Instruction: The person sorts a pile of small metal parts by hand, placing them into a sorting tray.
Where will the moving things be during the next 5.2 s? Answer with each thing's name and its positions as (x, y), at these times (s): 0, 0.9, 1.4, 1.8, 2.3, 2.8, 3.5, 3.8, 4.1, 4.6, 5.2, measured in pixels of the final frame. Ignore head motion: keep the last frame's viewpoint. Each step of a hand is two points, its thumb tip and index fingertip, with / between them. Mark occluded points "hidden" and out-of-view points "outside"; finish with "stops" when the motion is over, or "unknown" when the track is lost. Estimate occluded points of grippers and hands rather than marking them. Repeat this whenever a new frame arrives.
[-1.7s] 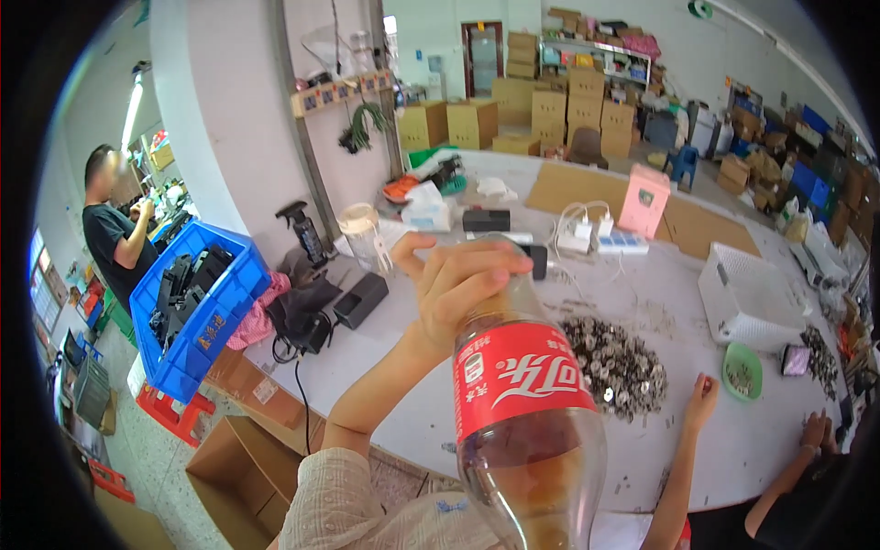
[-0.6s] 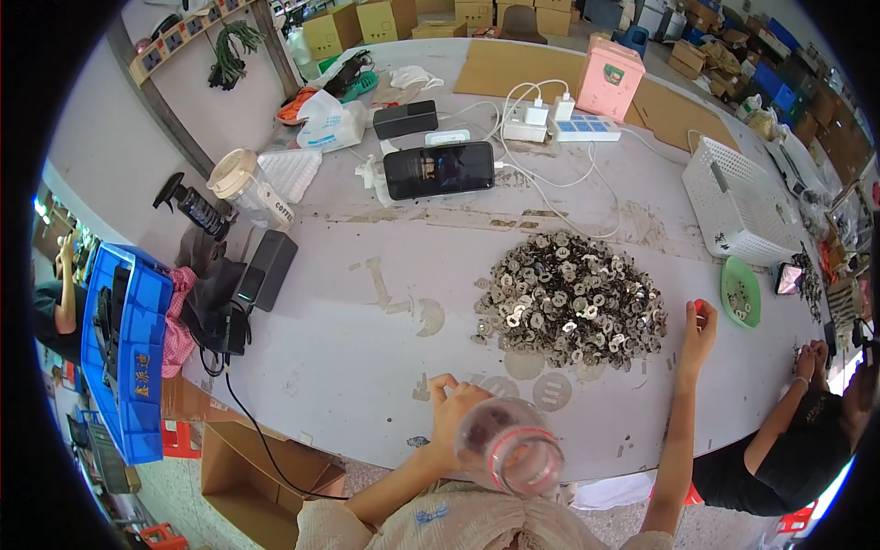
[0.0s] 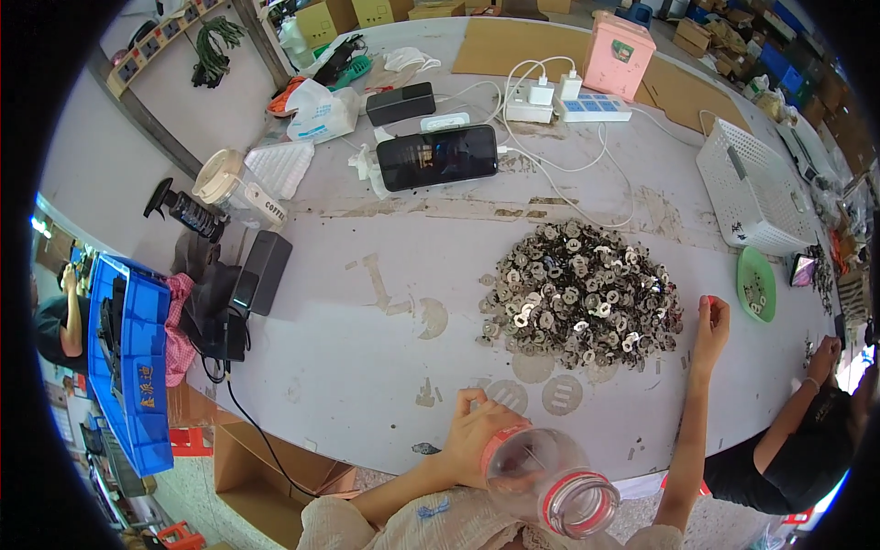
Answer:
clear plastic cola bottle with red label: (531, 472) (526, 474) (509, 478) (514, 476) (520, 472) (518, 473) (518, 501) (510, 493) (478, 507) hidden hidden
red bottle cap: (711, 301) (716, 302) (713, 302) (710, 301) hidden hidden hidden (702, 299) (702, 289) (693, 287) (691, 279)
left hand: (529, 467)/(523, 420) (535, 467)/(530, 424) (532, 478)/(522, 425) (535, 472)/(530, 424) (532, 468)/(532, 423) (531, 463)/(527, 420) (534, 453)/(517, 428) (513, 403)/(498, 407) (471, 365)/(413, 409) unknown
right hand: (704, 297)/(705, 298) (707, 297)/(711, 297) (705, 295)/(711, 297) (703, 295)/(707, 300) (708, 294)/(703, 303) (701, 294)/(698, 298) (701, 290)/(696, 292) (698, 289)/(694, 291) (696, 279)/(693, 280) (688, 276)/(688, 281) (685, 269)/(686, 273)

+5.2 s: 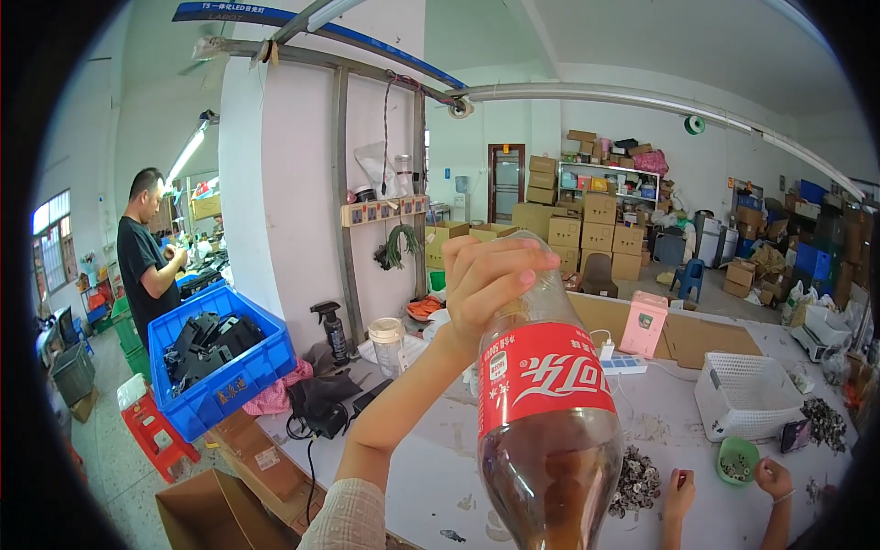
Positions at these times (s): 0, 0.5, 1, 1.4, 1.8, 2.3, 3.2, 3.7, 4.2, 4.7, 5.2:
clear plastic cola bottle with red label: (547, 389) (544, 417) (510, 436) (559, 492) (560, 493) (552, 493) (552, 495) (549, 484) (550, 474) (544, 478) (556, 491)
red bottle cap: (682, 477) (683, 483) (699, 485) (695, 490) (679, 492) (674, 495) (673, 496) (672, 497) (681, 493) (690, 490) (699, 486)
left hand: (551, 290)/(530, 276) (550, 342)/(529, 325) (506, 451)/(497, 439) outside/(548, 516) outside/(560, 518) outside/(552, 521) outside/(550, 520) (536, 548)/(552, 517) (523, 536)/(535, 495) (524, 507)/(523, 478) (537, 545)/(548, 499)
right hand: (676, 470)/(678, 475) (679, 475)/(680, 479) (691, 480)/(691, 485) (691, 485)/(692, 485) (674, 493)/(680, 486) (669, 495)/(673, 489) (680, 491)/(674, 507) (667, 492)/(671, 493) (678, 486)/(677, 485) (682, 472)/(673, 489) (693, 482)/(703, 477)

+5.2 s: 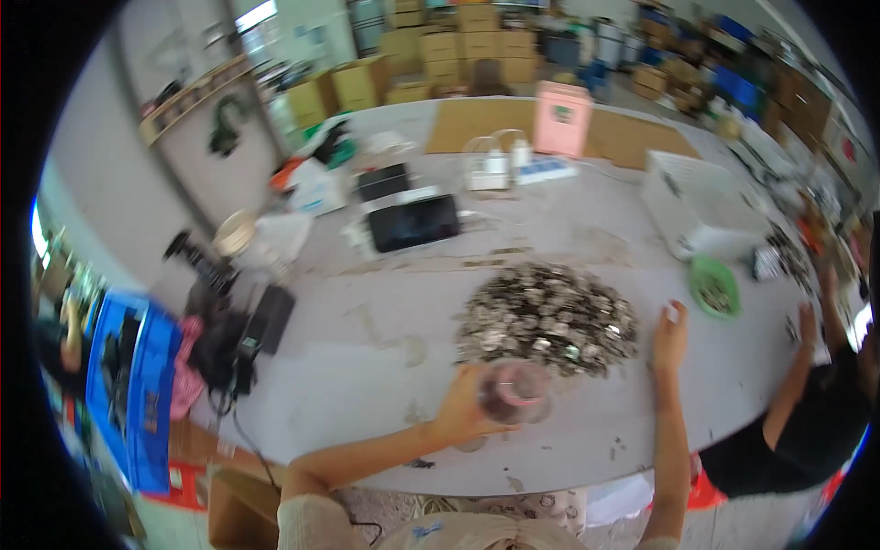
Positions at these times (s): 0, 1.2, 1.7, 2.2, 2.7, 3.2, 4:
crumpled white tissue: (355, 234) (336, 238) hidden hidden hidden hidden outside
left hand: (515, 430)/(503, 370) (332, 244)/(329, 234) (510, 546)/(524, 486) outside outside outside outside

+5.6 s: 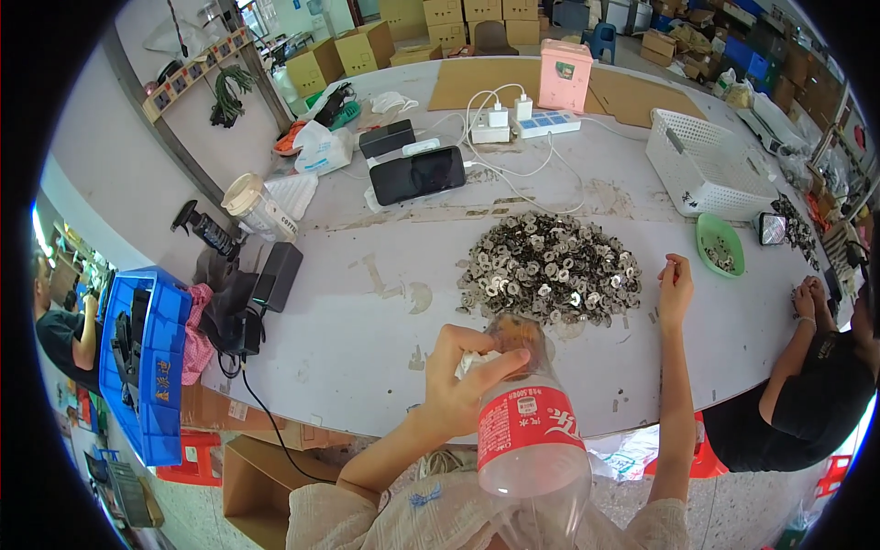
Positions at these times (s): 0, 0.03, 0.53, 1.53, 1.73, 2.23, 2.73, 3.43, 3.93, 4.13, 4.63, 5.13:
clear plastic cola bottle with red label: (529, 433) (530, 430) (512, 402) (490, 290) (492, 305) (487, 390) (508, 393) (521, 395) (524, 394) (525, 388) (525, 410) (524, 409)
crumpled white tissue: (472, 364) (471, 363) (433, 323) (240, 110) (282, 149) (400, 330) (446, 342) hidden hidden hidden hidden hidden
left hand: (529, 382)/(524, 348) (529, 381)/(523, 347) (517, 341)/(492, 297) (493, 105)/outside (504, 154)/(395, 31) (476, 327)/(460, 293) (513, 355)/(488, 318) (534, 383)/(513, 334) (531, 374)/(508, 333) (529, 371)/(507, 336) (531, 382)/(513, 349) (518, 376)/(512, 349)
right hand: (671, 261)/(667, 257) (671, 261)/(667, 257) (670, 255)/(667, 251) (663, 254)/(660, 251) (663, 255)/(659, 253) (665, 263)/(661, 259) (667, 266)/(663, 263) (673, 270)/(673, 268) (673, 261)/(667, 280) stops

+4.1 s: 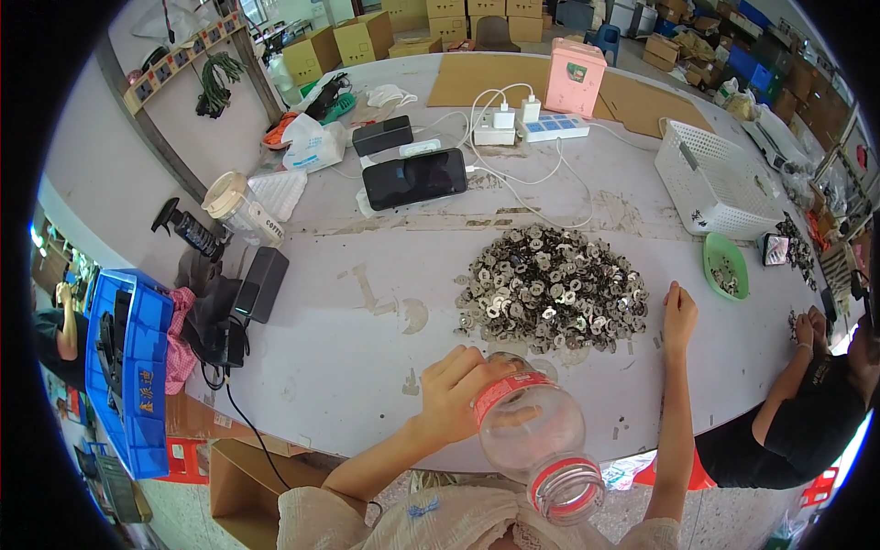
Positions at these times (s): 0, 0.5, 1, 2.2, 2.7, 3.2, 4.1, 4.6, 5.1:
clear plastic cola bottle with red label: (528, 426) (528, 453) (528, 453) (530, 431) (522, 459) (616, 392) hidden (557, 450) (556, 451)
red bottle cap: hidden hidden hidden hidden hidden hidden hidden (688, 313) (701, 476)
left hand: (531, 403)/(509, 370) (532, 417)/(517, 385) (520, 411)/(516, 385) (524, 405)/(506, 360) (501, 387)/(500, 371) unknown
right hand: (675, 281)/(668, 303) (675, 281)/(667, 303) (675, 283)/(668, 304) (660, 291)/(654, 312) (664, 285)/(657, 304) (664, 279)/(658, 298) (654, 274)/(647, 284) (688, 309)/(686, 294) (697, 493)/(700, 478)

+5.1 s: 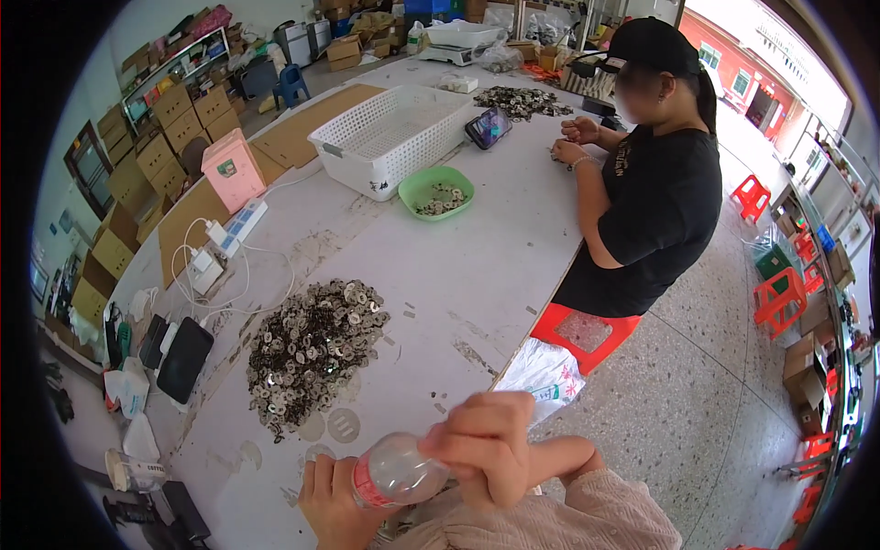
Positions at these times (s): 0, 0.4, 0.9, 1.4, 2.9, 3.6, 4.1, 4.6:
clear plastic cola bottle with red label: (395, 473) (381, 481) (381, 486) (376, 510) (340, 438) (382, 472) (391, 489) (301, 432)
red bottle cap: (435, 440) (434, 450) (433, 459) (434, 482) (384, 381) (364, 417) (400, 487) (293, 408)
left hand: (398, 484)/(359, 474) (374, 496)/(334, 471) (368, 517)/(342, 485) (369, 542)/(339, 507) (343, 488)/(302, 458) (409, 518)/(383, 473) (379, 504)/(366, 458) (337, 447)/(287, 429)
right hand: (450, 454)/(431, 444) (435, 474)/(404, 450) (433, 471)/(395, 453) (436, 505)/(403, 461) (354, 359)/(361, 369) (372, 458)/(319, 464) (400, 535)/(364, 549) (267, 405)/(245, 401)

